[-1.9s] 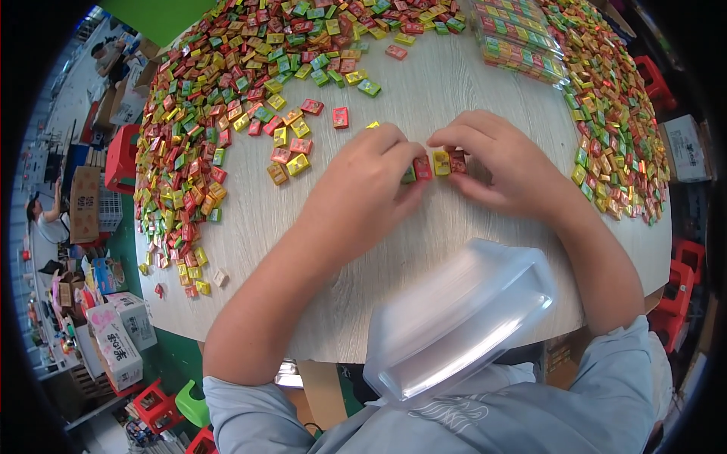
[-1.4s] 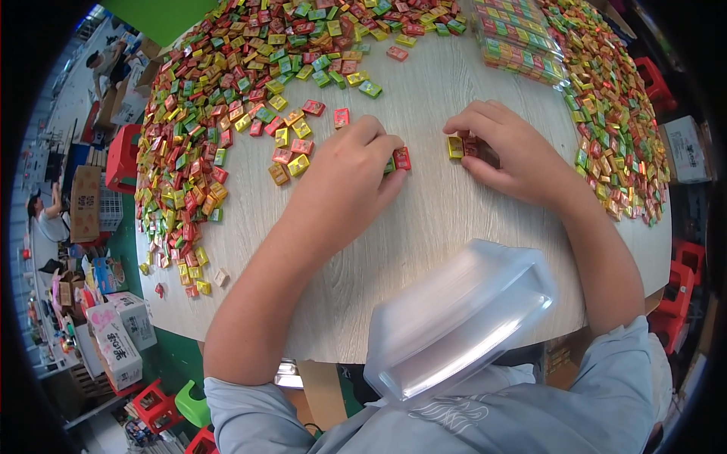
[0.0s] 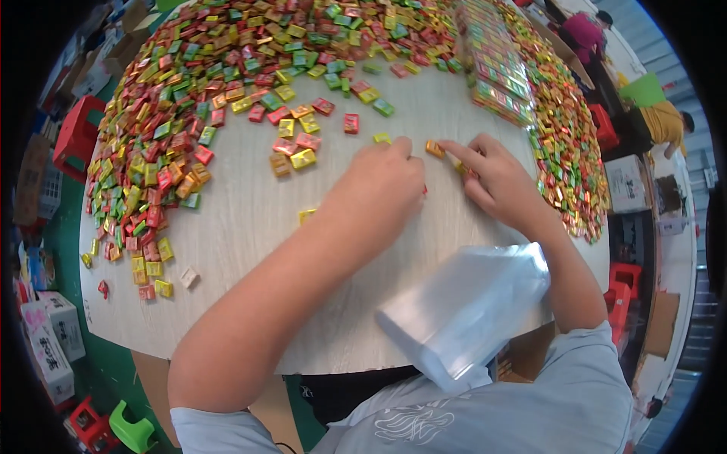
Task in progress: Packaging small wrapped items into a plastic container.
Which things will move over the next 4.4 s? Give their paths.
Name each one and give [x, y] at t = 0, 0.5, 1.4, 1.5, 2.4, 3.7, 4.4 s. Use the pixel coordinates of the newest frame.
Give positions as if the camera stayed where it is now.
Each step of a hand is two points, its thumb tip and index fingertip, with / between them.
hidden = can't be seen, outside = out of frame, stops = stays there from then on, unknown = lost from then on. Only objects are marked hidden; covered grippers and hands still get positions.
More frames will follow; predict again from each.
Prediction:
row of wrapped candies (yellow, green, red, orange): [437, 161] [440, 189] [430, 190] [430, 190] [411, 192] [416, 168] [430, 130]
left hand: [414, 197]/[408, 182] [419, 208]/[412, 186] [382, 161]/[376, 144] [381, 164]/[375, 147] [399, 214]/[402, 176] [406, 187]/[402, 167] [414, 158]/[411, 126]
right hand: [472, 178]/[443, 144] [475, 191]/[448, 160] [452, 142]/[440, 129] [476, 162]/[466, 149] [444, 207]/[437, 171] [431, 186]/[425, 165] [443, 154]/[433, 125]

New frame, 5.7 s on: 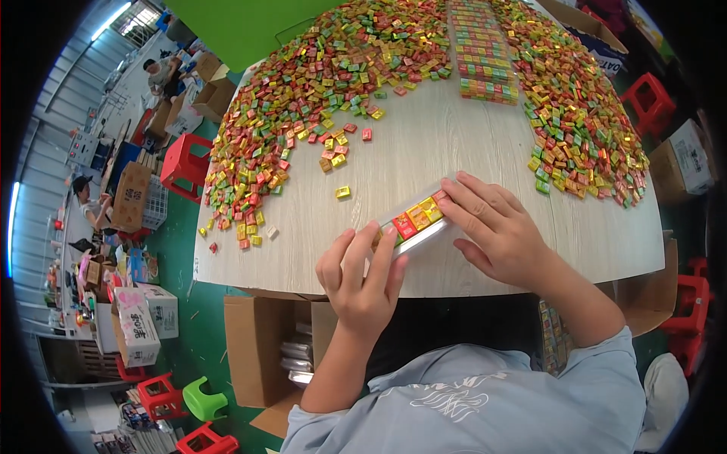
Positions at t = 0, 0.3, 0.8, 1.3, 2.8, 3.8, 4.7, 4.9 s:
row of wrapped candies (yellow, green, red, orange): [416, 218] [410, 213] [414, 219] [480, 92] hidden hidden hidden hidden
clear plastic tray: [415, 224] [411, 218] [411, 223] [480, 92] hidden hidden hidden hidden
left hand: [405, 253]/[389, 231] [391, 247]/[383, 220] [392, 253]/[359, 211] [353, 240]/[318, 208] [337, 192]/[332, 172] [327, 191]/[316, 180] [327, 180]/[316, 169] [330, 181]/[321, 169]
right hand: [460, 237]/[442, 202] [440, 223]/[438, 195] [445, 219]/[451, 204] [506, 98]/[510, 92] [369, 182]/[359, 171] [374, 158]/[367, 146] [357, 164]/[347, 157] [354, 172]/[344, 163]

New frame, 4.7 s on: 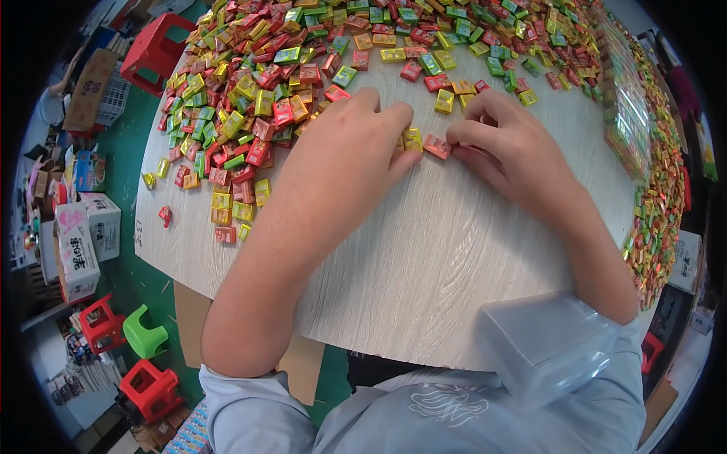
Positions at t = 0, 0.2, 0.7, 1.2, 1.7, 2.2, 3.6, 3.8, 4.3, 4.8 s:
row of wrapped candies (yellow, pink, green, red): [423, 143] [428, 149] [427, 165] [429, 161] [428, 161] [424, 164] [423, 160] [418, 165] [434, 158] [437, 156]
left hand: [404, 152]/[390, 125] [413, 158]/[401, 131] [408, 184]/[401, 151] [401, 184]/[402, 142] [390, 187]/[404, 143] [377, 195]/[396, 146] [372, 192]/[386, 144] [384, 193]/[388, 152] [402, 179]/[401, 145] [403, 181]/[401, 146]
right hand: [464, 150]/[456, 133] [457, 162]/[451, 142] [452, 175]/[444, 153] [460, 168]/[456, 144] [461, 179]/[459, 143] [473, 179]/[468, 144] [472, 177]/[465, 143] [470, 167]/[465, 135] [427, 66]/[432, 49] [459, 144]/[461, 136]

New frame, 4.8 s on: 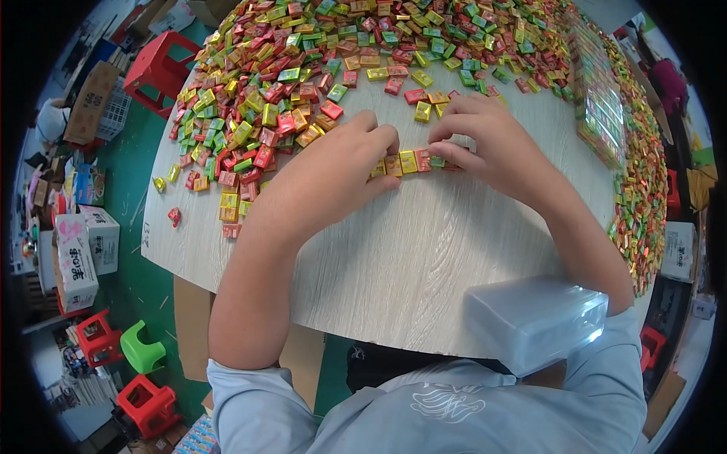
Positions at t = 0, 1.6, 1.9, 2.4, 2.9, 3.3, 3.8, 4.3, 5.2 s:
stack of clear plastic trays: [534, 323] [534, 323] [534, 323] [534, 323] [534, 324] [536, 313] [527, 306] [532, 311] [552, 313]
row of wrapped candies (yellow, pink, green, red): [420, 160] [426, 165] [434, 161] [566, 298] [540, 314] [539, 296] [553, 304] [555, 300] [582, 169]
clear plastic tray: hidden hidden hidden [564, 323] [542, 321] [542, 304] [544, 303] [549, 303] [581, 169]
left hand: [391, 184]/[388, 153] [405, 178]/[414, 147] [418, 178]/[424, 151] [527, 312]/[570, 280] [509, 327]/[525, 309] [493, 326]/[513, 297] [492, 311]/[515, 288] [497, 311]/[524, 268] [510, 337]/[516, 278]
right hand: [439, 149]/[441, 142] [450, 180]/[444, 149] [457, 174]/[455, 149] [581, 304]/[595, 280] [561, 328]/[578, 302] [553, 329]/[576, 304] [562, 321]/[573, 301] [568, 313]/[579, 299] [589, 189]/[589, 172]

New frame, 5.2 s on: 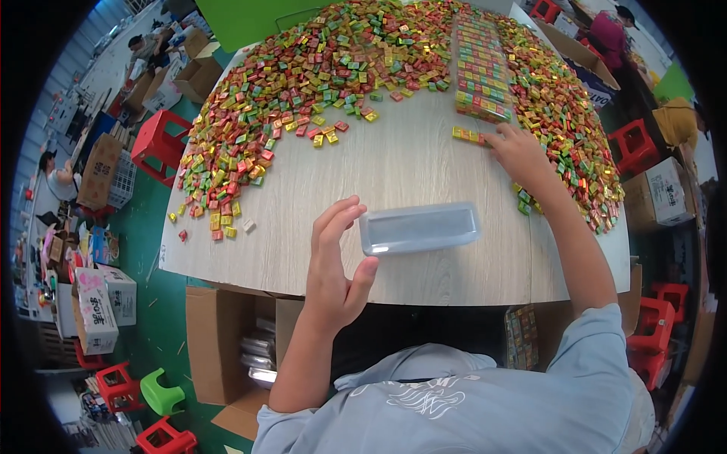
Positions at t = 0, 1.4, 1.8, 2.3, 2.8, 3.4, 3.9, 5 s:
row of wrapped candies (red, yellow, orange, green): hidden hidden hidden [328, 154] [326, 154] [335, 166] stops
left hand: [376, 255]/[354, 206] [331, 146]/[327, 132] [331, 159]/[325, 147] [317, 157]/[312, 143] [307, 163]/[304, 147] [323, 178]/[320, 160] [308, 144]/[297, 130] [304, 173]/[296, 158]
right hand: [496, 152]/[489, 138] [360, 138]/[354, 125] [348, 136]/[338, 128] [362, 146]/[353, 139] [348, 152]/[330, 136] [345, 168]/[339, 153] [371, 116]/[367, 106] [367, 159]/[353, 142]

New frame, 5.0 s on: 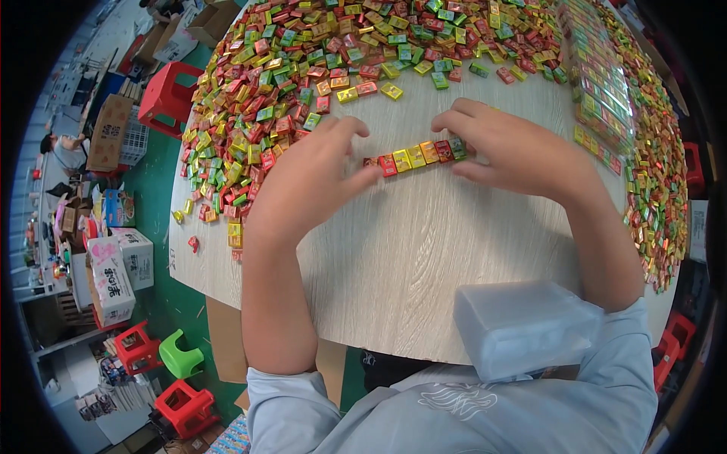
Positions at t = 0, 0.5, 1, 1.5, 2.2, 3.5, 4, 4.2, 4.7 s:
row of wrapped candies (red, yellow, orange, green): [416, 157] [412, 157] [413, 146] [549, 301] [527, 301] [546, 294] [598, 236] [609, 161] [590, 142]
clear plastic tray: hidden hidden hidden [550, 347] [532, 319] [546, 312] [607, 248] [614, 167] [594, 145]
left hand: [366, 167]/[354, 143] [386, 177]/[386, 151] [399, 168]/[398, 140] [507, 324]/[548, 301] [489, 330]/[507, 319] [511, 318]/[504, 274] [494, 335]/[462, 252] [463, 372]/[436, 222] [552, 177]/[544, 147]
right hand: [461, 161]/[444, 131] [444, 166]/[432, 145] [435, 159]/[431, 136] [570, 328]/[592, 302] [550, 337]/[570, 313] [575, 317]/[584, 294] [623, 263]/[632, 251] [631, 186]/[632, 181] [606, 170]/[615, 158]

